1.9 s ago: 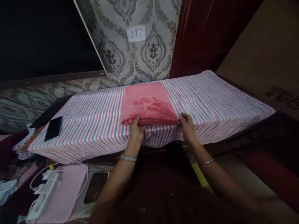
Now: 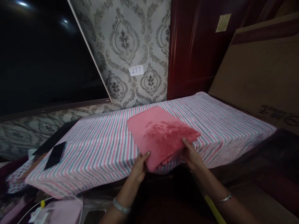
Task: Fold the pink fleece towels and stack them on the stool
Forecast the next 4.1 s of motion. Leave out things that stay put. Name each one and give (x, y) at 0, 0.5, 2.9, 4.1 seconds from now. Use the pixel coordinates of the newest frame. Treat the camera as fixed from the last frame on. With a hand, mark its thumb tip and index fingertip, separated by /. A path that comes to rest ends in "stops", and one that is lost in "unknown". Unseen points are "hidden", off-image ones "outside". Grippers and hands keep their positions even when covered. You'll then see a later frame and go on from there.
folded pink fleece towel: (160, 135) (177, 138) (153, 136) (159, 139)
left hand: (150, 151)/(149, 146) (158, 156)/(160, 160) (132, 128)/(130, 126) (140, 138)/(135, 133)
right hand: (181, 138)/(179, 136) (197, 136)/(196, 133) (173, 125)/(173, 123) (176, 147)/(170, 146)

